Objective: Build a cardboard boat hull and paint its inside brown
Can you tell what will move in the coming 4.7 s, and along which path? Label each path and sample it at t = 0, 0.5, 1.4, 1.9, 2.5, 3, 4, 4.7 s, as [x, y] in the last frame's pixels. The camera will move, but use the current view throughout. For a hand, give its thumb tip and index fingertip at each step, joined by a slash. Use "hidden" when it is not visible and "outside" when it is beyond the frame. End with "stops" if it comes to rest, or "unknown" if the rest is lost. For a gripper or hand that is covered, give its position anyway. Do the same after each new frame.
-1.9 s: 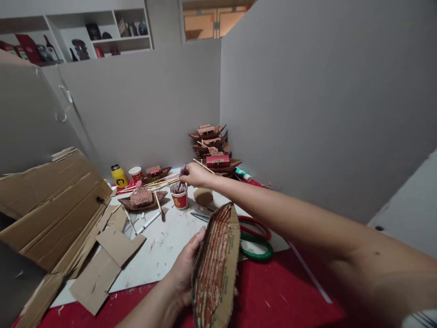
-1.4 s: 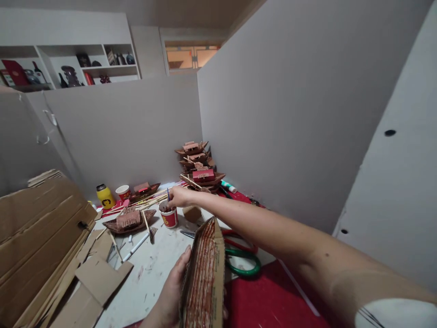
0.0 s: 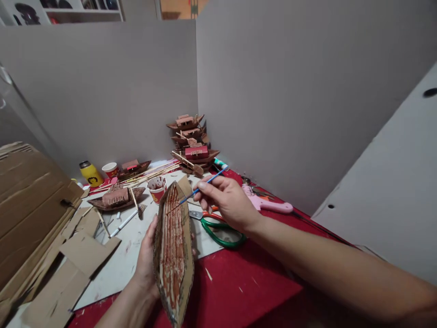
thin blue paintbrush: [200, 189] [208, 194] [205, 228] [207, 219] [215, 200] [213, 200] [206, 227] [212, 210]
left hand: [163, 220]/[184, 220] [169, 220]/[184, 218] [170, 221]/[183, 217] [170, 222]/[183, 219] [169, 221]/[186, 220] [170, 219]/[184, 217] [168, 220]/[174, 212] [168, 219]/[173, 216]
right hand: [197, 183]/[197, 189] [197, 198]/[194, 202] [196, 231]/[190, 234] [199, 227]/[192, 229] [203, 208]/[198, 210] [203, 207]/[199, 210] [199, 228]/[197, 235] [202, 216]/[201, 222]

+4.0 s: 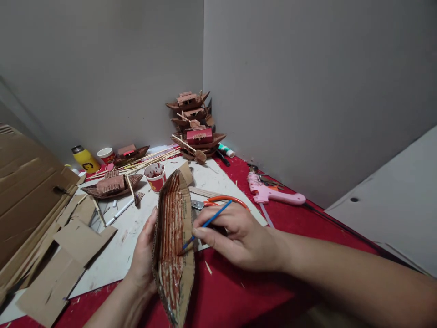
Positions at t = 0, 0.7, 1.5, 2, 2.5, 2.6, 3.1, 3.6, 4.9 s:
cardboard boat hull: [174, 244] [176, 243] [174, 242] [174, 243] [174, 250] [176, 253] [176, 259] [177, 250] [169, 251]
thin blue paintbrush: [206, 224] [214, 204] [206, 236] [216, 259] [210, 230] [215, 203] [215, 185] [220, 186] [210, 206]
left hand: [163, 212]/[171, 202] [163, 211]/[170, 207] [161, 211]/[169, 202] [163, 216]/[173, 214] [167, 215]/[176, 206] [168, 216]/[176, 206] [169, 215]/[182, 212] [169, 221]/[173, 210] [162, 216]/[167, 204]
right hand: [198, 225]/[196, 233] [201, 211]/[200, 218] [197, 247]/[193, 257] [198, 264]/[192, 267] [197, 234]/[190, 236] [200, 210]/[194, 211] [203, 195]/[197, 197] [204, 192]/[197, 194] [204, 209]/[197, 212]

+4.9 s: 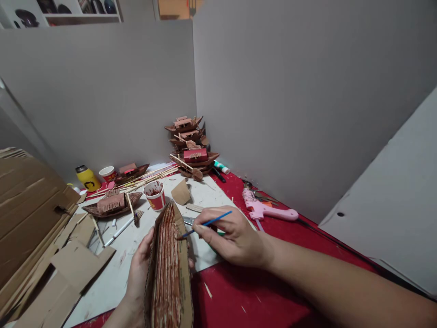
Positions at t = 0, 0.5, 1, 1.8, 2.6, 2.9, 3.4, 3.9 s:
cardboard boat hull: [169, 272] [163, 270] [158, 267] [159, 272] [155, 279] [142, 271] [118, 254] [121, 239]
thin blue paintbrush: [205, 224] [207, 258] [212, 264] [212, 251] [205, 233] [212, 217] [209, 174] [150, 180]
left hand: [161, 235]/[166, 222] [149, 226]/[152, 220] [143, 225]/[152, 216] [146, 227]/[153, 218] [145, 233]/[145, 217] unknown
right hand: [199, 227]/[193, 230] [198, 257]/[193, 262] [198, 270]/[191, 274] [198, 258]/[188, 259] [196, 238]/[186, 241] [201, 223]/[192, 224] [197, 174]/[194, 176] [146, 185]/[148, 179]

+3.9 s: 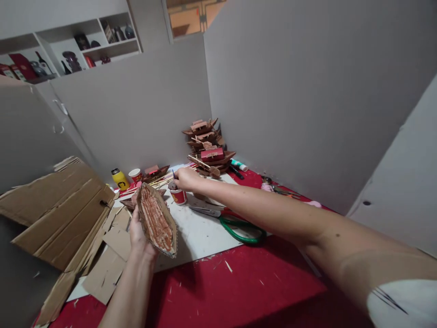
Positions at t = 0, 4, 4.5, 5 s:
cardboard boat hull: [156, 220] hidden [192, 254] [193, 251]
thin blue paintbrush: [174, 177] [218, 215] [224, 203] [207, 164]
right hand: [171, 181]/[172, 176] [214, 221]/[209, 224] [217, 210]/[212, 211] [199, 167]/[200, 168]

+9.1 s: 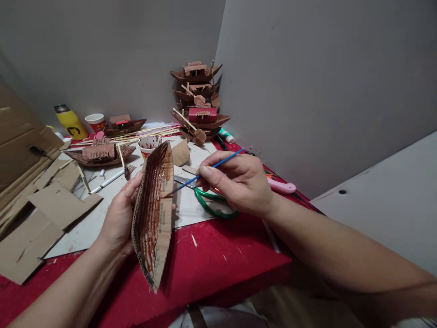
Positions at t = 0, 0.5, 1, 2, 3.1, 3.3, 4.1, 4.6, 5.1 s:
cardboard boat hull: [153, 214] [153, 214] [154, 212] [132, 190] [139, 197] [144, 200] [150, 202] stops
thin blue paintbrush: [207, 170] [200, 180] [206, 170] [154, 131] [190, 151] [201, 158] [212, 166] [216, 176] [204, 218]
left hand: [145, 177]/[157, 168] [147, 177]/[158, 168] [147, 178]/[157, 169] [113, 167]/[122, 162] [124, 169]/[132, 167] [132, 171]/[140, 168] [139, 175]/[148, 166] stops
right hand: [201, 170]/[201, 186] [199, 174]/[200, 188] [205, 166]/[206, 179] [150, 137]/[155, 142] [196, 135]/[203, 149] [206, 144]/[208, 155] [207, 170]/[203, 176] [208, 183]/[201, 181] [201, 220]/[193, 223]

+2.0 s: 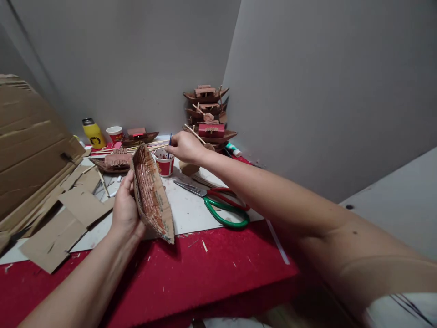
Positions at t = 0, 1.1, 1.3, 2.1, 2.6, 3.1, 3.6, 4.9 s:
cardboard boat hull: [152, 193] [159, 199] [164, 202] [168, 204] [169, 204] [168, 203] [167, 203] [132, 177]
thin blue paintbrush: [170, 143] [205, 161] [216, 167] [226, 175] [230, 184] [220, 219] [220, 210] [194, 133]
left hand: [138, 172]/[146, 168] [148, 174]/[155, 173] [155, 176]/[162, 174] [160, 180]/[168, 173] [162, 178]/[170, 174] [162, 177]/[171, 174] [161, 176]/[169, 172] [116, 161]/[133, 156]
right hand: [167, 147]/[170, 152] [211, 148]/[216, 160] [220, 156]/[221, 166] [222, 178]/[217, 183] [222, 189]/[216, 187] [217, 220]/[210, 222] [218, 210]/[212, 212] [191, 128]/[191, 140]

